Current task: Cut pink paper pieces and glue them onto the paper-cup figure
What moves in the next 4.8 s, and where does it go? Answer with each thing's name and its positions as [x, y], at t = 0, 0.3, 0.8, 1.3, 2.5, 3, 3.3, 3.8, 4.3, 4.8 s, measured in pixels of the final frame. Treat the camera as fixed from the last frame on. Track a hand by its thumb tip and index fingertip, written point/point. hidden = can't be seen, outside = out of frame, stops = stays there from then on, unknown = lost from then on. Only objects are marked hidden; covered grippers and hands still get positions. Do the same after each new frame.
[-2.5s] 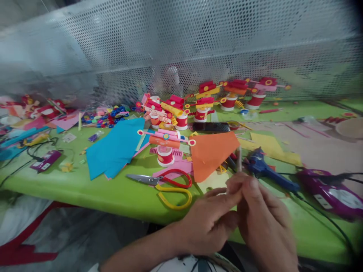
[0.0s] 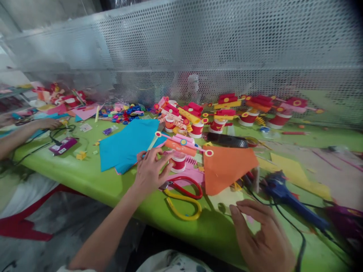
right hand: [231, 206]/[236, 208] [232, 207]/[236, 208] [231, 206]/[235, 207] [230, 206]/[234, 208] [230, 208]/[234, 209] [231, 208]/[233, 208] [230, 207]/[233, 209] [245, 207]/[240, 210] [237, 206]/[233, 206] [237, 206]/[234, 205]

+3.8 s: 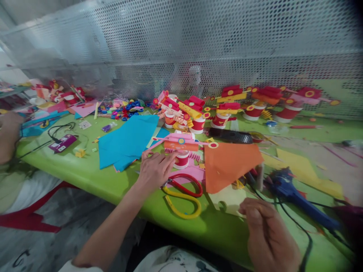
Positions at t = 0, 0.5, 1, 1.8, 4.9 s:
left hand: [172, 160]/[178, 153] [173, 160]/[178, 153] [171, 160]/[178, 152] [257, 221]/[253, 192] unknown
right hand: [248, 207]/[242, 209] [239, 206]/[235, 206] [239, 206]/[236, 205] [330, 213]/[248, 199] [246, 248]/[236, 215]

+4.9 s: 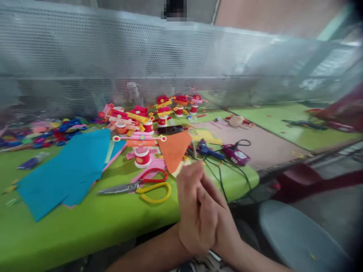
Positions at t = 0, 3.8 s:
right hand: [194, 182]/[185, 169] [193, 173]/[199, 178]

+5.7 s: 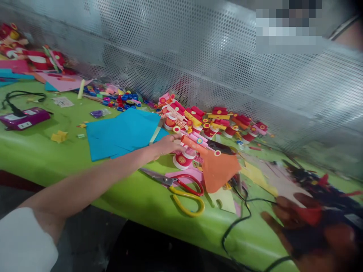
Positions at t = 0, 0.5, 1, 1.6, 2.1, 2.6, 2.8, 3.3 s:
blue hot glue gun: hidden [256, 197] [221, 183] [209, 175] stops

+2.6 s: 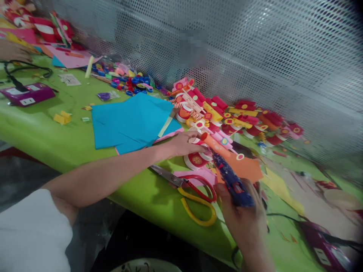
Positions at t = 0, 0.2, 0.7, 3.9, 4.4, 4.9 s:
blue hot glue gun: [233, 182] [236, 183] [235, 184] [300, 227] [320, 239] [320, 239]
left hand: [208, 151]/[205, 141] [209, 151]/[205, 142] [209, 152]/[206, 143] [207, 141]/[199, 134] [205, 146]/[199, 135] [201, 147]/[198, 134]
right hand: [220, 183]/[224, 185] [222, 182]/[225, 187] [221, 184]/[226, 188] [302, 224]/[306, 220] [225, 149]/[242, 124] [219, 151]/[230, 126]

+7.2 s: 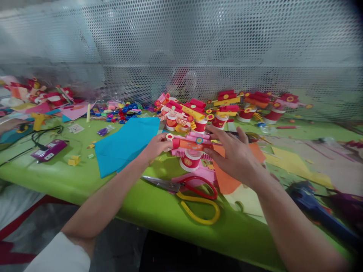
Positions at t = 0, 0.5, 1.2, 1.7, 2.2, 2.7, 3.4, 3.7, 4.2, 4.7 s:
left hand: [174, 145]/[173, 142] [165, 137]/[167, 131] [172, 143]/[170, 132] [190, 151]/[187, 140] [189, 154]/[184, 142] [189, 154]/[187, 140] [188, 154]/[184, 142] stops

